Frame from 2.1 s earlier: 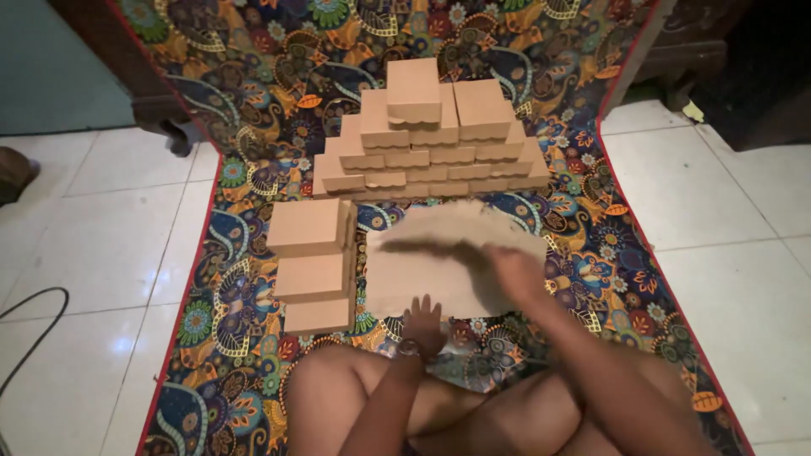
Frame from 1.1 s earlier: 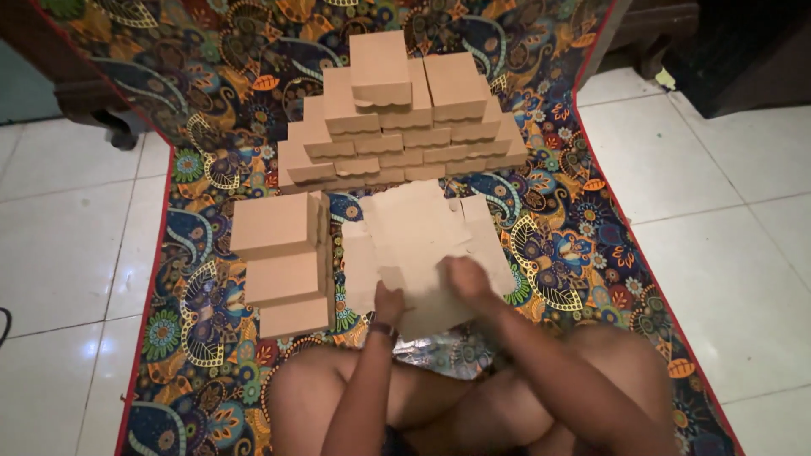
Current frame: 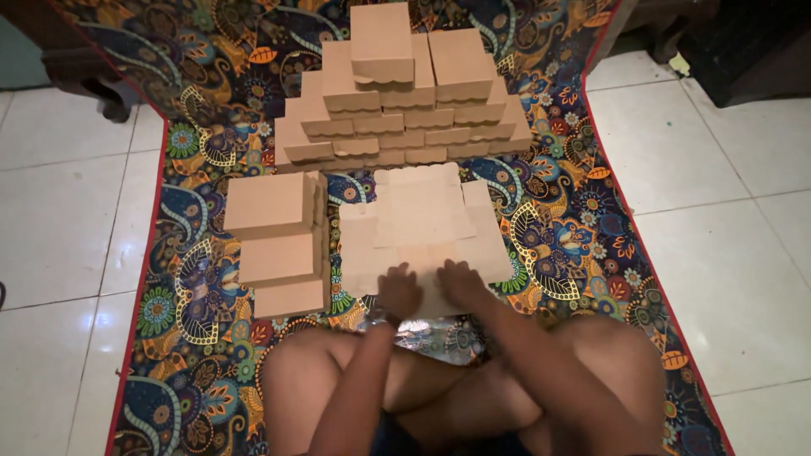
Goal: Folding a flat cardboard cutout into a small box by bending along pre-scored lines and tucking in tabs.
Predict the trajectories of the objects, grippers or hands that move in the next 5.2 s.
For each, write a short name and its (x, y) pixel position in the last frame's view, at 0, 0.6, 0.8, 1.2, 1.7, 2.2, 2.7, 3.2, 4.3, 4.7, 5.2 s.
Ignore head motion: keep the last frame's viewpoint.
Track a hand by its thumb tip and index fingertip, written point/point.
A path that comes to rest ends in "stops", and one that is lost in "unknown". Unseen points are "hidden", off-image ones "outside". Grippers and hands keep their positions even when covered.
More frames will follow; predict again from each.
left hand: (418, 289)/(412, 281) (440, 294)/(440, 270) (440, 290)/(438, 267) (438, 286)/(435, 281) (417, 279)/(401, 266) (413, 314)/(409, 302) (401, 302)/(389, 293) (418, 290)/(414, 291) (414, 311)/(417, 280) (435, 298)/(439, 273) (439, 307)/(445, 282)
right hand: (443, 283)/(443, 277) (458, 253)/(460, 257) (464, 284)/(469, 286) (436, 285)/(432, 279) (439, 314)/(427, 285) (433, 291)/(431, 280) (438, 317)/(436, 279) (429, 307)/(437, 284) (456, 298)/(460, 292) (451, 291)/(447, 283) (457, 286)/(468, 278)

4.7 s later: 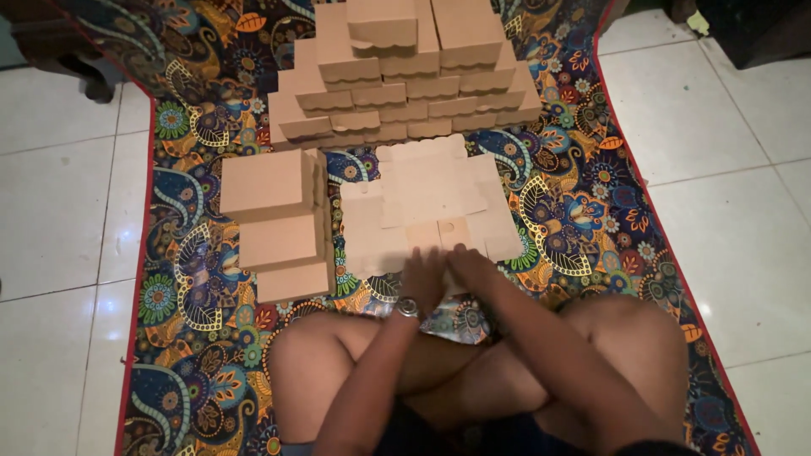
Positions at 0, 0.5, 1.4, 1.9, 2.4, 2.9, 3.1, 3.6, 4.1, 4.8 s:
die-cut cardboard box blank: (432, 217) (430, 215) (430, 229) (437, 232) (436, 228) (440, 250) (443, 256) stops
left hand: (441, 276)/(444, 251) (445, 286)/(451, 260) (453, 280)/(443, 266) (417, 241)/(413, 245) (426, 252)/(420, 239) (403, 241)/(388, 245) (402, 236)/(387, 227) (422, 241)/(416, 239) (412, 228)/(394, 205) (425, 228)/(413, 205)
right hand: (458, 269)/(453, 261) (463, 264)/(474, 256) (473, 241)/(489, 230) (462, 237)/(457, 235) (453, 239)/(455, 234) (480, 250)/(477, 251) (476, 235)/(481, 235) (465, 233)/(457, 228) (481, 207)/(487, 197) (455, 226)/(459, 202)

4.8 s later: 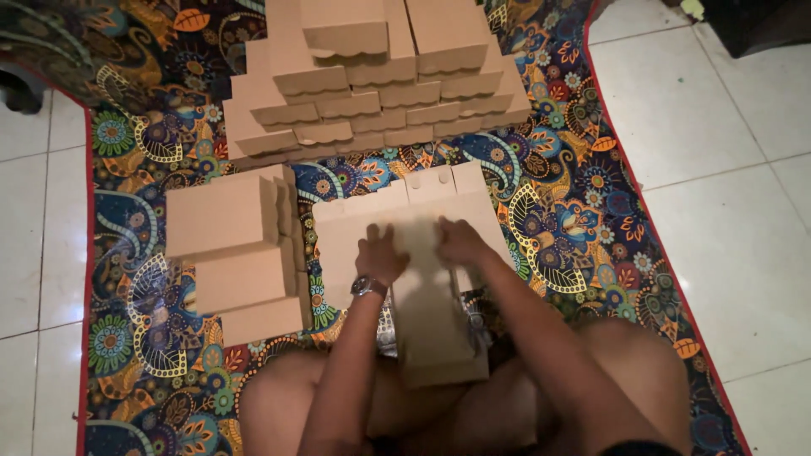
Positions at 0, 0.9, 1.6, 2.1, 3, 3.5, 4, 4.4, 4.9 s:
die-cut cardboard box blank: (428, 291) (416, 262) (412, 260) (412, 250) (415, 239) (415, 248) stops
left hand: (404, 258)/(391, 231) (409, 318)/(408, 324) (408, 344)/(402, 335) (390, 294)/(393, 295) (422, 317)/(411, 282) (422, 314)/(406, 285) (384, 276)/(389, 265) (404, 279)/(402, 243) (416, 286)/(401, 249)
right hand: (437, 254)/(440, 225) (456, 322)/(450, 323) (448, 312)/(452, 303) (445, 286)/(449, 284) (435, 301)/(426, 258) (440, 307)/(437, 284) (443, 257)/(441, 254) (441, 262)/(429, 227) (438, 264)/(431, 240)

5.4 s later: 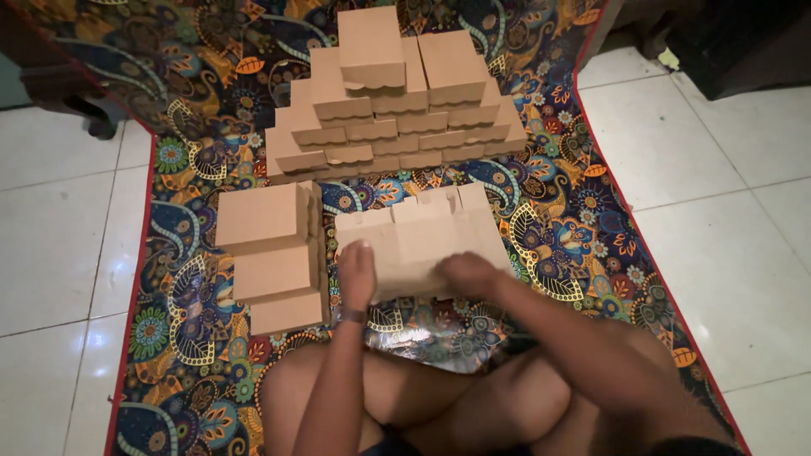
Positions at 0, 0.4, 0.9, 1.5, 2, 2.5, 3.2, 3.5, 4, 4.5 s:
die-cut cardboard box blank: (424, 257) (429, 272) (429, 266) (428, 267) (428, 269) (426, 279) (420, 261) (426, 268) (431, 276) (435, 265)
left hand: (370, 244)/(369, 240) (402, 266)/(378, 247) (389, 259)/(387, 253) (388, 240)/(384, 221) (397, 254)/(393, 232) (409, 258)/(411, 254) (381, 239)/(376, 237) (397, 263)/(400, 258) (404, 280)/(413, 276) (400, 263)/(404, 257)
right hand: (446, 278)/(443, 272) (458, 259)/(457, 248) (468, 238)/(467, 233) (448, 234)/(448, 208) (453, 244)/(449, 222) (416, 260)/(420, 257) (441, 225)/(439, 224) (446, 257)/(443, 246) (426, 267)/(412, 246) (488, 251)/(492, 247)

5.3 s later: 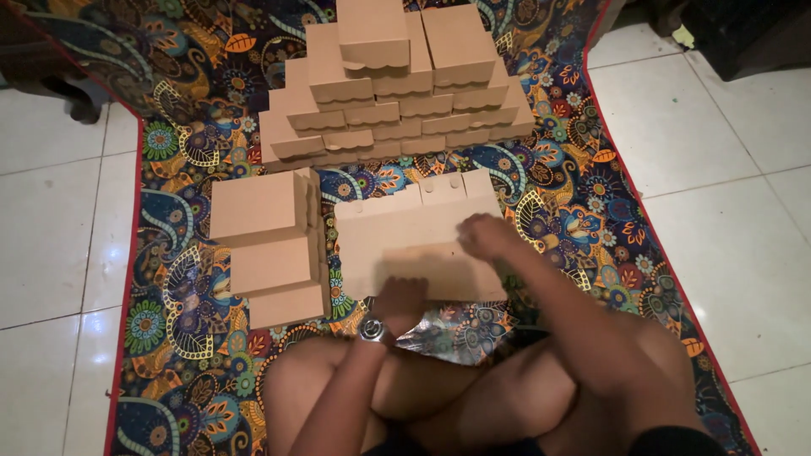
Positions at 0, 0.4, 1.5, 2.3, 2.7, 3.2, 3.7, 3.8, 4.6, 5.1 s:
die-cut cardboard box blank: (440, 271) (435, 280) (436, 267) (425, 236) (422, 234) (425, 229) (421, 227) (421, 226) (425, 229) (442, 227)
left hand: (425, 293)/(421, 296) (429, 302)/(426, 289) (394, 292)/(375, 283) (473, 318)/(465, 305) (472, 310)/(471, 294) (451, 285)/(448, 285) (449, 271)/(449, 267) (450, 272)/(449, 267) (452, 282)/(453, 257) (405, 252)/(395, 252)
right hand: (460, 239)/(462, 232) (420, 272)/(410, 258) (482, 264)/(493, 260) (476, 265)/(485, 248) (481, 257)/(488, 250) (478, 255)/(486, 240) (456, 261)/(461, 251) (454, 263)/(460, 252) (462, 269)/(460, 259) (490, 250)/(497, 249)

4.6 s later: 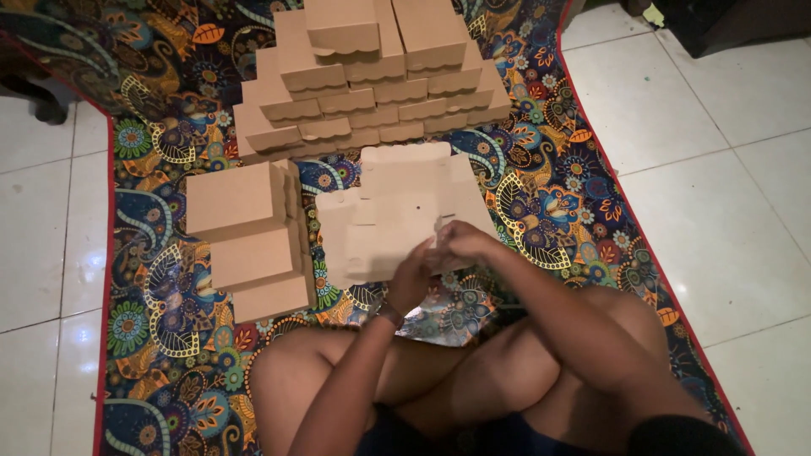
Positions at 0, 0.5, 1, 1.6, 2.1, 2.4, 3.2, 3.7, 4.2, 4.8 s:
die-cut cardboard box blank: (405, 217) (424, 214) (426, 218) (428, 218) (444, 231) (448, 235) (450, 236) (437, 225) stops
left hand: (434, 268)/(434, 243) (388, 242)/(378, 242) (392, 253)/(393, 255) (412, 257)/(413, 258) (438, 283)/(437, 284) (459, 281)/(452, 298) (449, 285)/(440, 291) (413, 260)/(407, 265) (409, 253)/(407, 253) (414, 250)/(411, 256)
right hand: (444, 254)/(441, 245) (471, 234)/(478, 233) (414, 268)/(415, 266) (422, 266)/(418, 273) (397, 256)/(416, 235) (405, 263)/(420, 236) (420, 242)/(419, 237) (422, 240)/(420, 244) (413, 250)/(417, 254) (415, 253)/(420, 251)

